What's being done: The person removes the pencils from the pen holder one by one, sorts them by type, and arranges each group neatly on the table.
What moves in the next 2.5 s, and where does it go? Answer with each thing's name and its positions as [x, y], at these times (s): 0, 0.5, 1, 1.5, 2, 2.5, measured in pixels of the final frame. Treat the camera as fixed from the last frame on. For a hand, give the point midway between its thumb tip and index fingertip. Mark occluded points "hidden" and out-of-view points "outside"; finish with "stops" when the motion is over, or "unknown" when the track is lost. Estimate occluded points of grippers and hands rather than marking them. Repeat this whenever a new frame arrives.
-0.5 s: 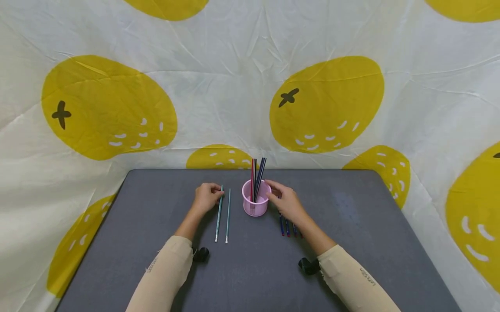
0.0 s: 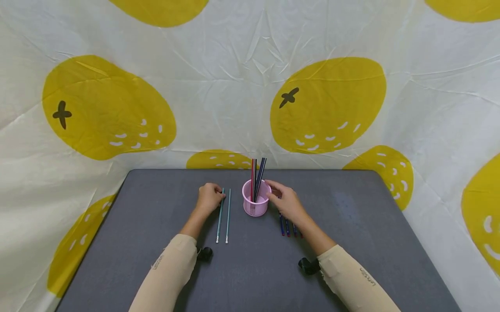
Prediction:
left hand: [228, 195] [228, 195] [228, 194] [228, 191] [240, 169] [257, 164]

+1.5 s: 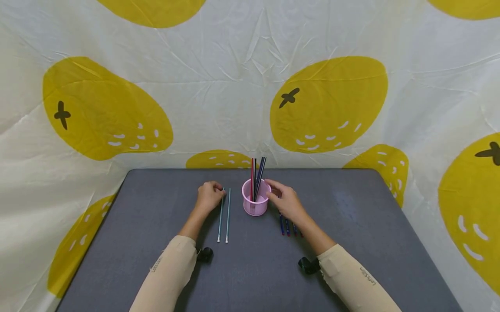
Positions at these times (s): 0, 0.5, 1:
left hand: [228, 190] [240, 169] [257, 164]

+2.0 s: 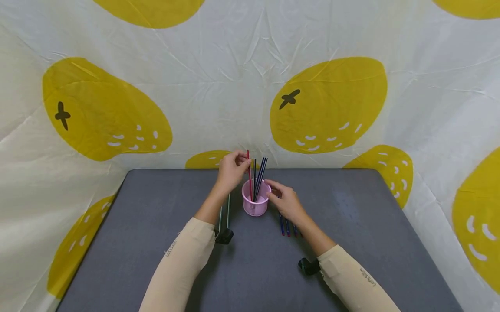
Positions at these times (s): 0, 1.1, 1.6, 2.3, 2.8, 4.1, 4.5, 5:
red pencil: [250, 177] [213, 191] [208, 207] [211, 213] stops
left hand: [254, 159] [220, 169] [215, 184] [221, 194] [221, 195] [219, 190] [230, 173] [253, 165]

